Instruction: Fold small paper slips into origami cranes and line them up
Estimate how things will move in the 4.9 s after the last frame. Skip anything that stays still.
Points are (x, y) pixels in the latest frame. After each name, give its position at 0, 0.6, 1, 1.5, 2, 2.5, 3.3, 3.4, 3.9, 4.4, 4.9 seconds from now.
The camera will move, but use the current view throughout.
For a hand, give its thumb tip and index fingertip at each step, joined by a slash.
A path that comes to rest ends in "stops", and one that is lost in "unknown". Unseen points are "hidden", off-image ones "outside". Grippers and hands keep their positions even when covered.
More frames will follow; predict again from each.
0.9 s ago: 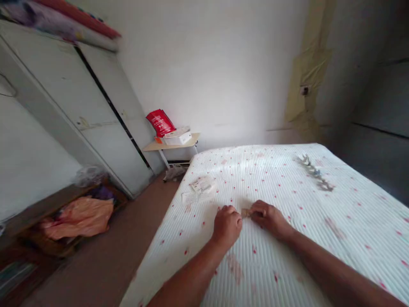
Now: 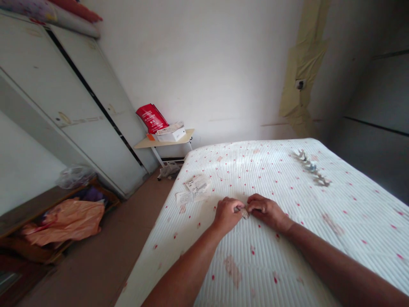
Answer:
left hand: (239, 211)/(244, 209) (240, 211)/(241, 206) (244, 208)/(245, 210) (246, 210)/(245, 217) (248, 212)/(246, 219) (249, 212)/(248, 219) (247, 212)/(246, 219) (247, 212)/(246, 219) (248, 213)/(246, 219) (253, 216)/(249, 218) (252, 216)/(249, 217)
right hand: (250, 210)/(248, 215) (254, 211)/(250, 202) (251, 208)/(250, 201) (254, 210)/(251, 209) (253, 212)/(250, 211) (253, 209)/(252, 213) (255, 212)/(250, 214) (254, 211)/(253, 215) (252, 209)/(252, 212) stops

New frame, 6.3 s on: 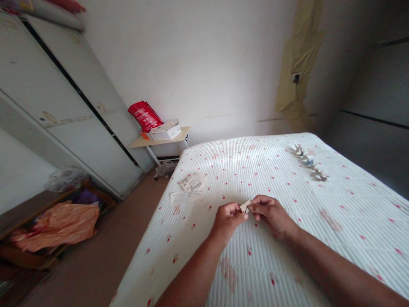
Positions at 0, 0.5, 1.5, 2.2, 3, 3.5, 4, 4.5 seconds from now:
left hand: (249, 216)/(244, 218) (243, 212)/(245, 219) (243, 212)/(241, 217) (242, 212)/(239, 218) (243, 213)/(237, 211) (242, 215)/(237, 213) (241, 215)/(237, 213) (243, 216)/(245, 209)
right hand: (249, 206)/(251, 210) (249, 205)/(252, 208) (248, 204)/(250, 205) (247, 204)/(246, 208) (253, 210)/(254, 211) (248, 212)/(253, 210) (256, 208)/(255, 206) (260, 211)/(257, 214)

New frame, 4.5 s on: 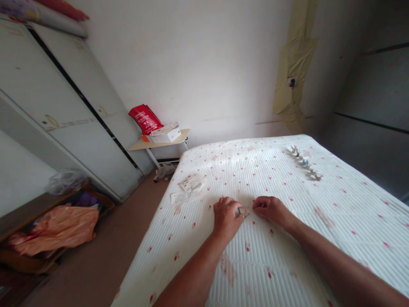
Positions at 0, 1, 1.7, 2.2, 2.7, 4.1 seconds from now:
left hand: (241, 215)/(243, 208) (236, 216)/(242, 217) (237, 217)/(246, 216) (241, 218)/(245, 216) (238, 218)/(242, 220) (240, 224)/(240, 225)
right hand: (257, 210)/(255, 213) (256, 218)/(250, 220) (254, 220)/(243, 220) (249, 220)/(246, 221) (250, 216)/(247, 222) (248, 215)/(250, 218)

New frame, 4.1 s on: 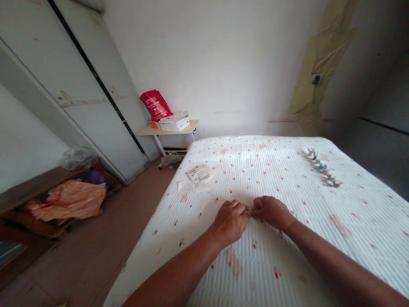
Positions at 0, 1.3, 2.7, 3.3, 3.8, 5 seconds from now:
left hand: (248, 220)/(247, 221) (247, 224)/(254, 221) (247, 225)/(258, 220) (247, 224)/(258, 218) stops
right hand: (256, 212)/(257, 216) (268, 211)/(262, 213) (257, 211)/(262, 216) (259, 211)/(261, 216) stops

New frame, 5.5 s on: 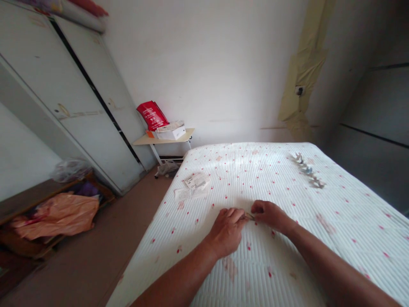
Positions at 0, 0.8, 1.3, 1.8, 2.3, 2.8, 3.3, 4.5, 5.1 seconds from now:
small folded paper slip: (249, 217) (249, 217) (245, 214) (243, 215) (246, 208) (247, 202) (246, 204) stops
left hand: (243, 228)/(251, 221) (245, 228)/(254, 221) (237, 227)/(249, 219) (240, 220)/(242, 214) (241, 209)/(244, 203) (243, 206)/(246, 199) (242, 204)/(245, 202) (243, 204)/(243, 211) (241, 210)/(243, 201)
right hand: (258, 217)/(254, 216) (256, 214)/(254, 215) (253, 216)/(251, 214) (254, 216)/(251, 216) (252, 212)/(251, 211) (249, 207)/(247, 202) (248, 208)/(245, 204) (250, 206)/(243, 203) (250, 204)/(246, 205)

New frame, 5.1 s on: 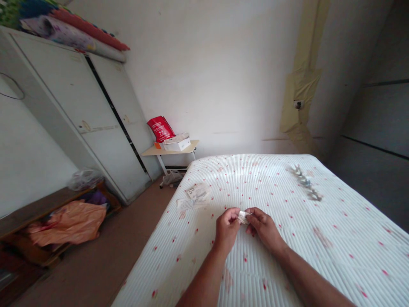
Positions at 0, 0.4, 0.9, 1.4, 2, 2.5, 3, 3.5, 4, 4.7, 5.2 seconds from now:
right hand: (247, 214)/(244, 216) (248, 215)/(243, 210) (248, 216)/(243, 212) (247, 222)/(242, 213) (246, 221)/(243, 213) (249, 223)/(244, 211) (247, 220)/(244, 220) (246, 219)/(243, 219) (247, 221)/(242, 220) (246, 220)/(245, 216) (248, 215)/(245, 218)

